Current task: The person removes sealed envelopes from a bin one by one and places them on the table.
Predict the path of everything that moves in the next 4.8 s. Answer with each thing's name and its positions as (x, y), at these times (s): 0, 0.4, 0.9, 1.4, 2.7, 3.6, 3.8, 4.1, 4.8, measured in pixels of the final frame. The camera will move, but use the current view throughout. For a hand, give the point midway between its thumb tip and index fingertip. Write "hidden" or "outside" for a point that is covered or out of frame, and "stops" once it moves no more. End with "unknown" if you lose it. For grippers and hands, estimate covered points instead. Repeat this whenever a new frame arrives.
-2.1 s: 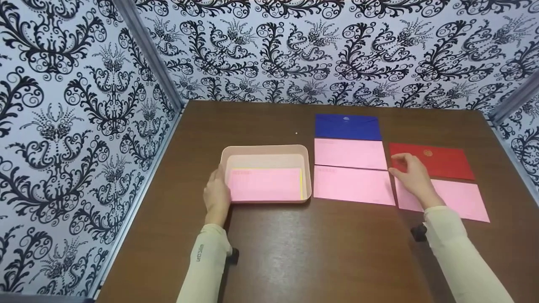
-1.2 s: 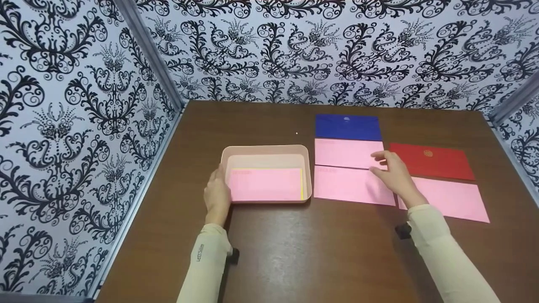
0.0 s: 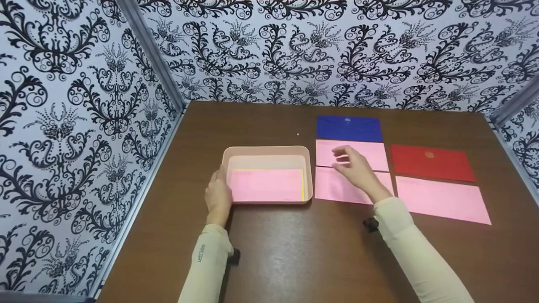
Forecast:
right hand: (336, 160) (321, 161) (311, 165) (306, 167) (295, 171) (290, 172) (289, 171) (290, 169) (297, 171)

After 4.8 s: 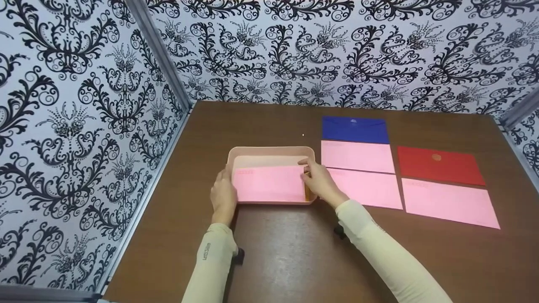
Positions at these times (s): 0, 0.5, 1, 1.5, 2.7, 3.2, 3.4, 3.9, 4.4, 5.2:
pink envelope: (269, 184) (268, 184) (268, 184) (267, 184) (272, 179) (274, 175) (276, 171) (277, 166) (281, 155) (289, 136)
right hand: (302, 171) (303, 180) (305, 186) (304, 184) (312, 178) (315, 175) (316, 173) (319, 168) (321, 157) (328, 138)

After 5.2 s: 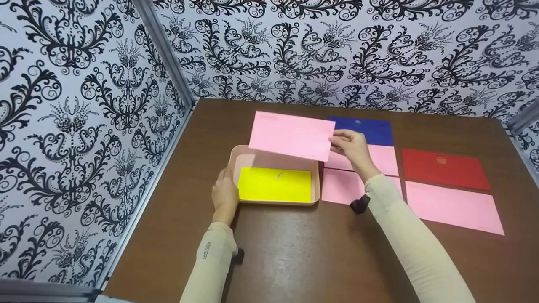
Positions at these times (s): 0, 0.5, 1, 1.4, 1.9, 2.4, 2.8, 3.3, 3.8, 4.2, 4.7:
pink envelope: (292, 136) (299, 122) (298, 125) (298, 127) (298, 130) (292, 130) (287, 131) stops
right hand: (332, 139) (338, 130) (333, 127) (331, 126) (330, 129) (326, 130) (328, 129) (327, 128) (311, 143) (311, 151) (315, 152)

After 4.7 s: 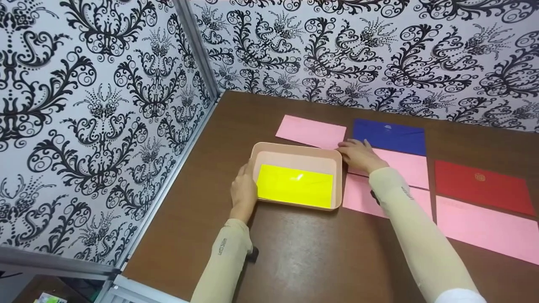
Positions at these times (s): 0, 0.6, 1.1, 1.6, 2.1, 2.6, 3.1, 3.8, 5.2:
right hand: (339, 156) (341, 155) (343, 155) (343, 153) (345, 145) (337, 145) (327, 152) (315, 166) (313, 176)

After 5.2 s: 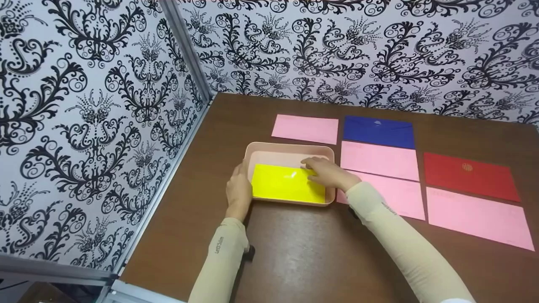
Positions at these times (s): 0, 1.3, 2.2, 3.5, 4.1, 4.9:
yellow envelope: (289, 183) (288, 182) (290, 181) (315, 159) (333, 153) (364, 143)
right hand: (306, 173) (322, 175) (329, 175) (357, 161) (375, 157) (407, 152)

